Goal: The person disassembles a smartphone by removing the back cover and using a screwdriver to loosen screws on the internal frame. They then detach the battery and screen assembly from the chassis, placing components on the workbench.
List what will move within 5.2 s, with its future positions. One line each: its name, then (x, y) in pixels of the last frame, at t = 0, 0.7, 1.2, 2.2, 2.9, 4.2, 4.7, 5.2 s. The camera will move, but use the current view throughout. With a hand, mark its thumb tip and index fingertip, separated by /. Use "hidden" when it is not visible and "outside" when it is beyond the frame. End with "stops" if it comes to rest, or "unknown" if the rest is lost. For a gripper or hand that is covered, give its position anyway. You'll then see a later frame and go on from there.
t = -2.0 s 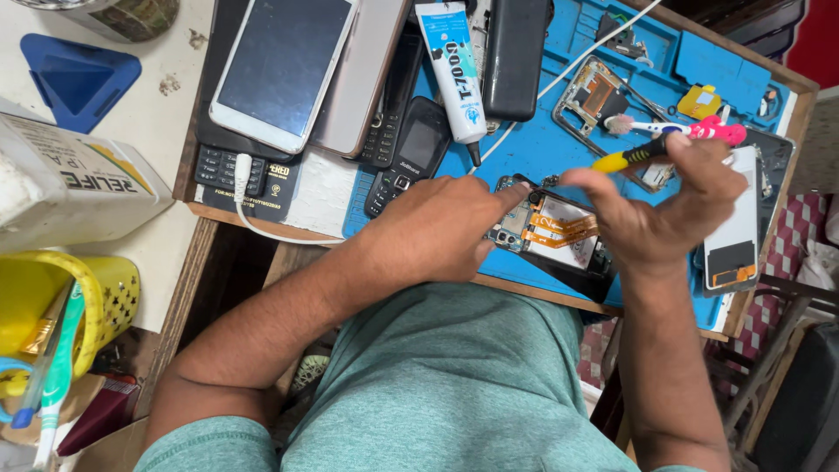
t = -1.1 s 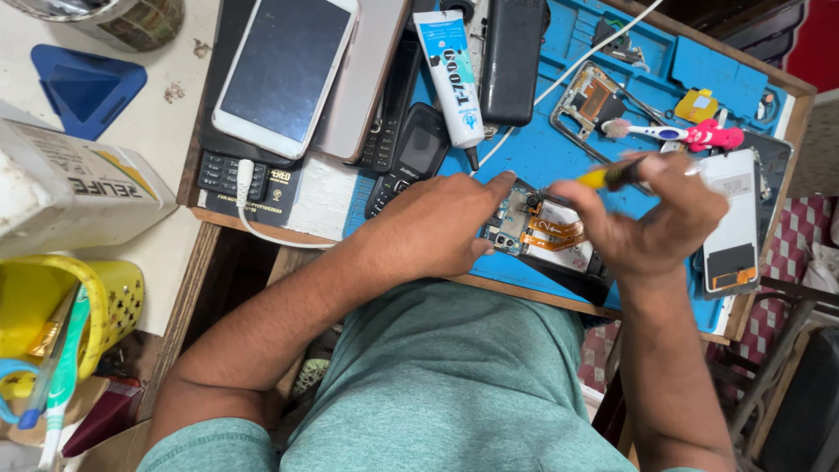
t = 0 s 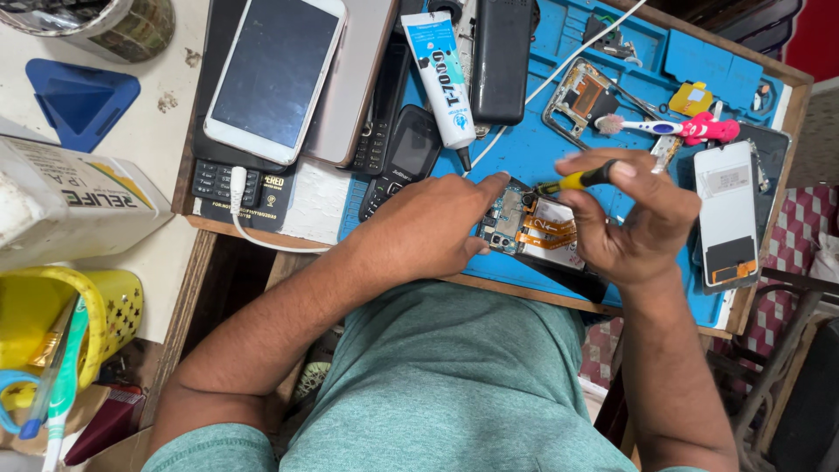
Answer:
yellow and black screwdriver: (583, 178) (588, 147) (569, 144) stops
opened smartphone with orange flex cables: (544, 228) (544, 230) (558, 236) (581, 209) (580, 210) (592, 270) (580, 268) (577, 235)
left hand: (482, 253)/(493, 183) (479, 249)/(499, 176) (484, 254)/(524, 180) (509, 230)/(557, 151) (530, 231)/(551, 154) (503, 236)/(558, 230) (562, 276)/(573, 246) (565, 262)/(567, 225)
right hand: (554, 203)/(629, 168) (578, 155)/(579, 126) (587, 235)/(588, 215) (576, 247)/(568, 251) (567, 249)/(561, 249) (649, 261)/(682, 288) (654, 247)/(652, 258) (569, 251)/(662, 197)

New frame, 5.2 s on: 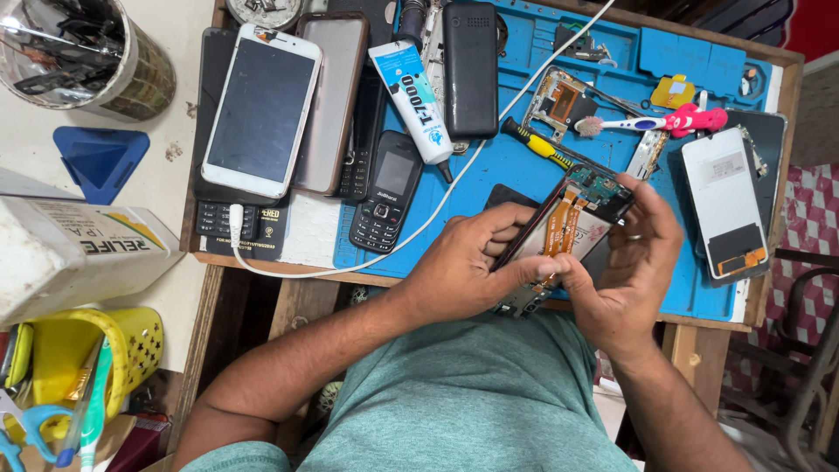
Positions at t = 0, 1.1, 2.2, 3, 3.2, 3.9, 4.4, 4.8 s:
left hand: (549, 267)/(551, 230) (550, 287)/(551, 249) (548, 297)/(544, 256) (555, 280)/(540, 269) (556, 279)/(530, 275) (558, 277)/(528, 274) (558, 280)/(521, 277) (559, 284)/(526, 278)
right hand: (555, 256)/(642, 194) (596, 223)/(602, 205) (598, 234)/(601, 217) (605, 236)/(599, 216) (602, 234)/(597, 215) (600, 234)/(597, 210) (593, 235)/(594, 212) (594, 236)/(595, 220)

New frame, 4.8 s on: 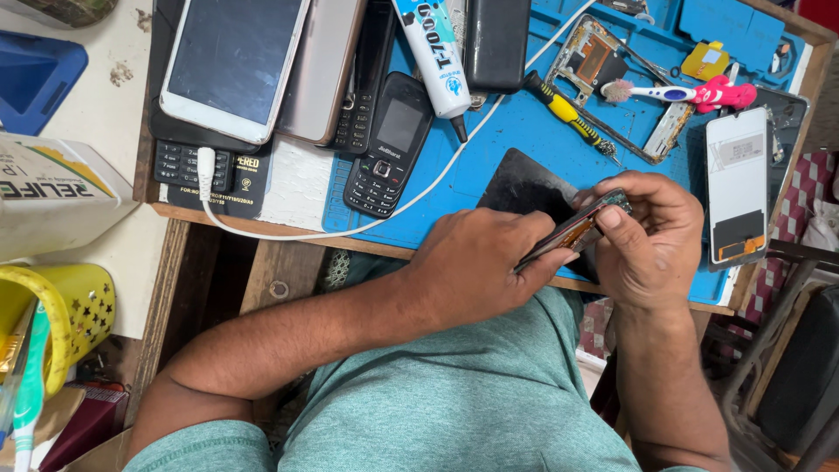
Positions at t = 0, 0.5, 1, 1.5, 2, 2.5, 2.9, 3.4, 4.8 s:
opened smartphone with orange flex cables: (570, 231) (567, 234) (570, 231) (552, 235) (501, 179) (489, 180) (488, 181) (488, 177) (469, 183)
left hand: (569, 263)/(531, 254) (564, 262)/(530, 254) (564, 262)/(529, 254) (560, 226)/(565, 191) (513, 168)/(519, 71) (457, 115)/(524, 106) (477, 130)/(520, 116) (469, 159)/(549, 82) (491, 176)/(528, 126)
right hand: (607, 214)/(608, 196) (602, 214)/(604, 203) (609, 210)/(604, 197) (621, 181)/(619, 167) (595, 225)/(580, 190) (547, 243)/(572, 216) (554, 229)/(557, 219) (569, 240)/(587, 201) (531, 229)/(526, 218)

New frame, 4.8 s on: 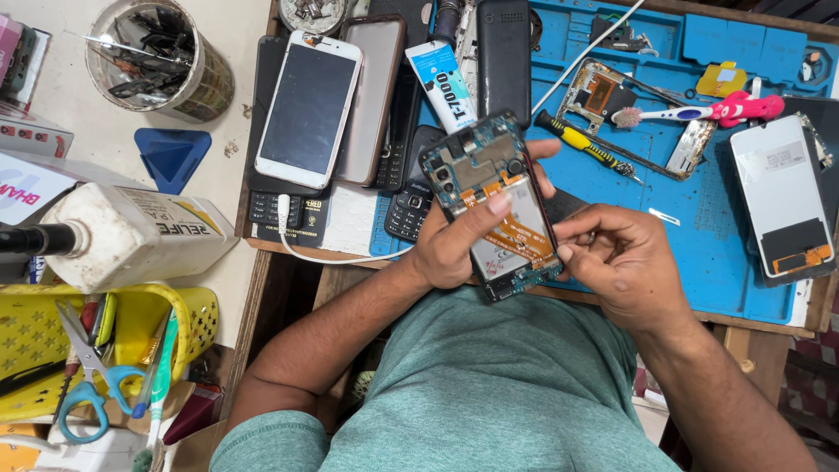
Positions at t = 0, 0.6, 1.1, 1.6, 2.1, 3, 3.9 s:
opened smartphone with orange flex cables: (494, 207) (488, 194) (512, 214) (523, 238) (574, 216) (596, 198) (592, 164)
hollow phone mid-frame: (636, 119) (636, 119) (636, 119) (636, 119) (671, 92) (741, 167) (584, 265)
left hand: (503, 196)/(538, 153) (490, 181)/(525, 133) (526, 201)/(551, 161) (552, 250)/(541, 205) (564, 278)/(600, 170) (554, 234)/(615, 164) (565, 182)/(589, 153)
right hand: (563, 248)/(557, 237) (565, 241)/(553, 222) (610, 241)/(604, 212) (651, 183)/(659, 158) (749, 110)/(741, 124) (833, 228)/(813, 227) (611, 297)/(631, 297)

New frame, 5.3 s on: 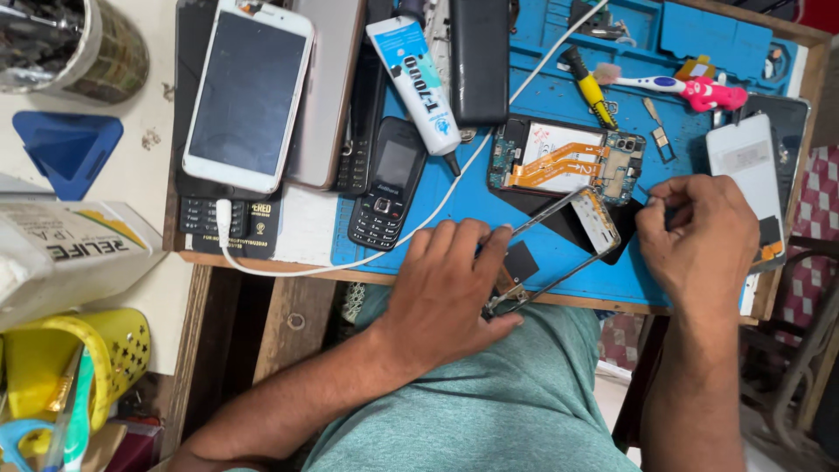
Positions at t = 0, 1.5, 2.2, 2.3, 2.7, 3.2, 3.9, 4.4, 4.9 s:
opened smartphone with orange flex cables: (566, 160) (599, 154) (551, 192) (558, 187) (594, 143) (584, 134) stops
hollow phone mid-frame: (544, 252) (582, 270) (582, 270) (582, 270) (582, 270) (585, 265) (588, 263) (614, 247) (616, 255)
small thin silver strip: (645, 193) (664, 214) hidden hidden hidden (662, 232) (650, 176) (655, 198) hidden
left hand: (515, 327)/(505, 230) (560, 198)/(610, 106) (518, 221)/(559, 157) (531, 220)/(575, 153) (570, 178)/(593, 113) (543, 249)/(546, 234) (562, 342)/(594, 235) (587, 319)/(596, 226) (572, 316)/(575, 240)
right hand: (657, 204)/(667, 199) (666, 231)/(663, 224) (648, 139)/(673, 127) (654, 144)/(681, 131) (719, 199)/(717, 188) (669, 237)/(672, 237) (663, 176)/(672, 182) (673, 197)/(678, 198) (677, 201)/(693, 207)

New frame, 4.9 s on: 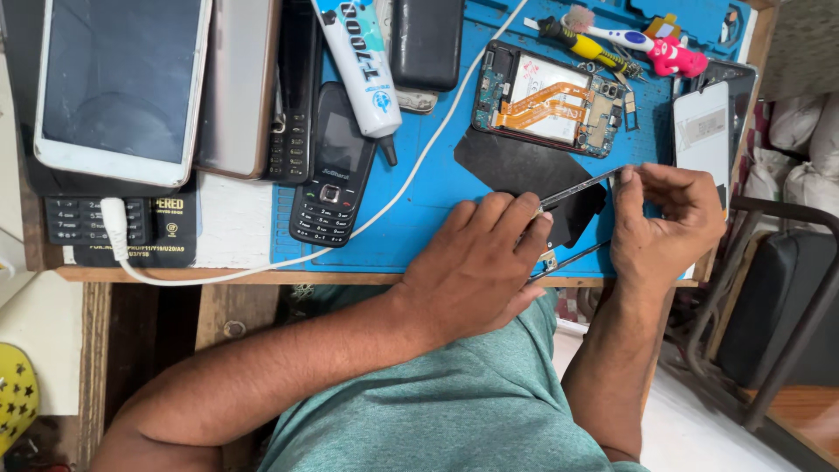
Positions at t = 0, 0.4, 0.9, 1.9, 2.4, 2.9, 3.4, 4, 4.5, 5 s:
left hand: (537, 295)/(541, 218) (535, 292)/(541, 216) (534, 293)/(538, 218) (535, 295)/(535, 221) (535, 294)/(538, 220) (539, 293)/(539, 217) (535, 284)/(539, 219) (526, 260)/(530, 232) (528, 262)/(529, 243) (528, 265)/(526, 254)
right hand: (632, 171)/(647, 177) (616, 175)/(626, 186) (613, 177)/(633, 188) (598, 181)/(616, 189) (594, 185)/(609, 195) (627, 171)/(647, 181) (633, 163)/(655, 175) (630, 170)/(649, 180) (615, 179)/(630, 191) (606, 180)/(624, 191)

